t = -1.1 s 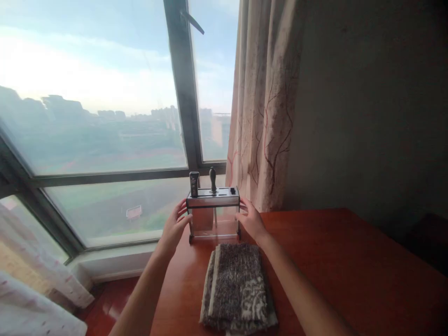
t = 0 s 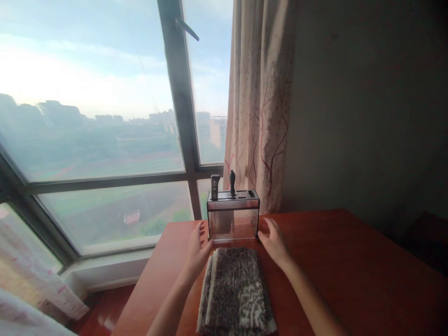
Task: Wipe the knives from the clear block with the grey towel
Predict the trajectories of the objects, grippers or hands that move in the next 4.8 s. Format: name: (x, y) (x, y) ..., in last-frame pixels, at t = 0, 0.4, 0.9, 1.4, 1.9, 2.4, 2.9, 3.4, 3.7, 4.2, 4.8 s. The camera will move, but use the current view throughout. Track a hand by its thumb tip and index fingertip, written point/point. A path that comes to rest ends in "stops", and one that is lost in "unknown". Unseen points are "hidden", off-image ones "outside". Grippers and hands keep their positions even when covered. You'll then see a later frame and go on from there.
grey patterned towel: (235, 289) (235, 289) (241, 283) (242, 280) (242, 280) (240, 278) (236, 280) (235, 281) (235, 282) (235, 283) (242, 271)
black-handled cleaver: (220, 208) (220, 208) (220, 208) (220, 208) (220, 208) (220, 208) (221, 209) (220, 192) (216, 172) (211, 184) (216, 224)
left hand: (212, 236)/(204, 222) (221, 263)/(222, 248) (225, 264)/(223, 248) (224, 263)/(221, 249) (224, 264)/(222, 250) (203, 211)/(201, 206) (226, 185)/(222, 184) (223, 163)/(219, 165) (216, 137)/(212, 139) (209, 145)/(206, 148) (188, 192)/(187, 195)
right hand: (261, 230)/(260, 217) (251, 259)/(251, 246) (255, 254)/(259, 248) (250, 258)/(247, 249) (249, 262)/(241, 266) (250, 266)/(241, 263) (248, 267)/(241, 265) (247, 267)/(240, 268) (246, 267)/(239, 269) (246, 267)/(239, 266) (256, 258)/(245, 260)

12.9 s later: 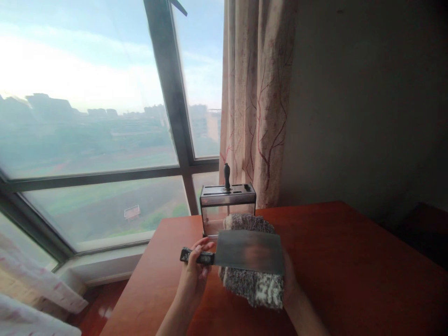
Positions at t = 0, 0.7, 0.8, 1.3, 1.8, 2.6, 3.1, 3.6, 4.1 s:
grey patterned towel: hidden (260, 264) (261, 262) (270, 256) (294, 234) (246, 248) (266, 234) (248, 250) (267, 237)
black-handled cleaver: (238, 252) (235, 246) (237, 245) (239, 243) (231, 238) (210, 263) (233, 245) (210, 264) (234, 245)
left hand: (203, 246)/(206, 240) (200, 248)/(208, 243) (200, 249)/(210, 246) (207, 250)/(216, 245) (200, 247)/(207, 243) (216, 254)/(223, 247) (212, 252)/(221, 246) (220, 257)/(226, 248) (215, 256)/(222, 247)

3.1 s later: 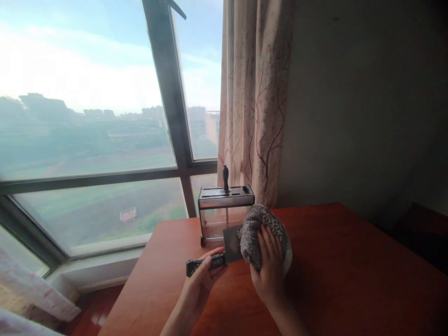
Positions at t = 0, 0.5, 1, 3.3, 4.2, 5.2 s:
grey patterned towel: (265, 237) (246, 253) (266, 240) (245, 276) (282, 243) (279, 244)
black-handled cleaver: (231, 248) (208, 268) (232, 248) (247, 249) (240, 246) (232, 243)
left hand: (210, 256)/(220, 249) (218, 261)/(224, 252) (213, 260)/(221, 251) (212, 263)/(217, 267) (205, 253)/(214, 253) (200, 254)/(208, 253)
right hand: (254, 254)/(257, 232) (233, 285)/(229, 250) (254, 257)/(253, 233) (266, 249)/(249, 257) (299, 237)/(283, 229) (287, 235)/(276, 230)

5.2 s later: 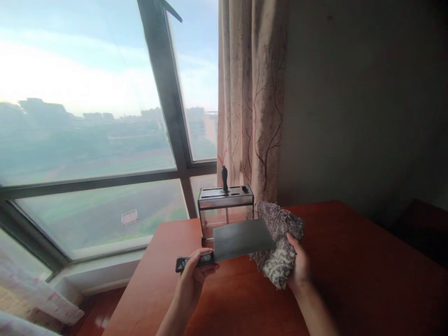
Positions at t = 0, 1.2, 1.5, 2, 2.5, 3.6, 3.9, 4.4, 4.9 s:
grey patterned towel: (279, 243) (266, 242) (272, 244) (253, 248) (254, 254) (247, 254) (263, 248) (245, 256) (267, 255)
black-handled cleaver: (232, 243) (237, 255) (239, 260) (237, 266) (233, 271) (222, 262) (227, 254) (218, 267) (233, 260)
left hand: (201, 253)/(209, 253) (208, 256)/(214, 254) (209, 256)/(214, 255) (214, 259)/(219, 257) (214, 263)/(218, 260) (203, 255)/(216, 261) (200, 253)/(213, 258) (212, 257)/(223, 263) (205, 254)/(219, 263)
right hand: (287, 234)/(276, 229) (267, 250)/(266, 231) (269, 239)/(264, 226) (257, 257)/(245, 233) (246, 264)/(246, 229) (238, 266)/(243, 246) (258, 262)/(255, 239) (231, 271)/(239, 252) (256, 273)/(258, 247)

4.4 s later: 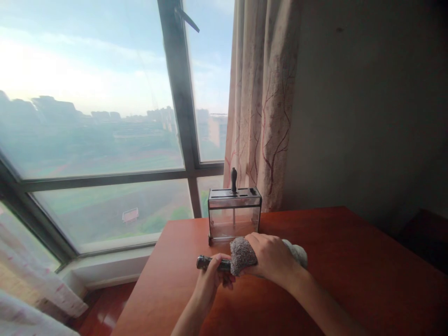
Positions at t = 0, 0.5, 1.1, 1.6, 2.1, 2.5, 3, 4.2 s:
grey patterned towel: (253, 255) (275, 256) (261, 257) (248, 254) (260, 246) (276, 250) (256, 251) (249, 252)
black-handled cleaver: (227, 265) (241, 258) (236, 268) (223, 267) (240, 267) (245, 258) (231, 263) (224, 267)
right hand: (240, 269)/(248, 251) (264, 272)/(266, 248) (251, 275)/(254, 251) (234, 267)/(244, 250) (249, 257)/(253, 237) (266, 265)/(265, 241) (247, 270)/(249, 247) (240, 266)/(245, 248)

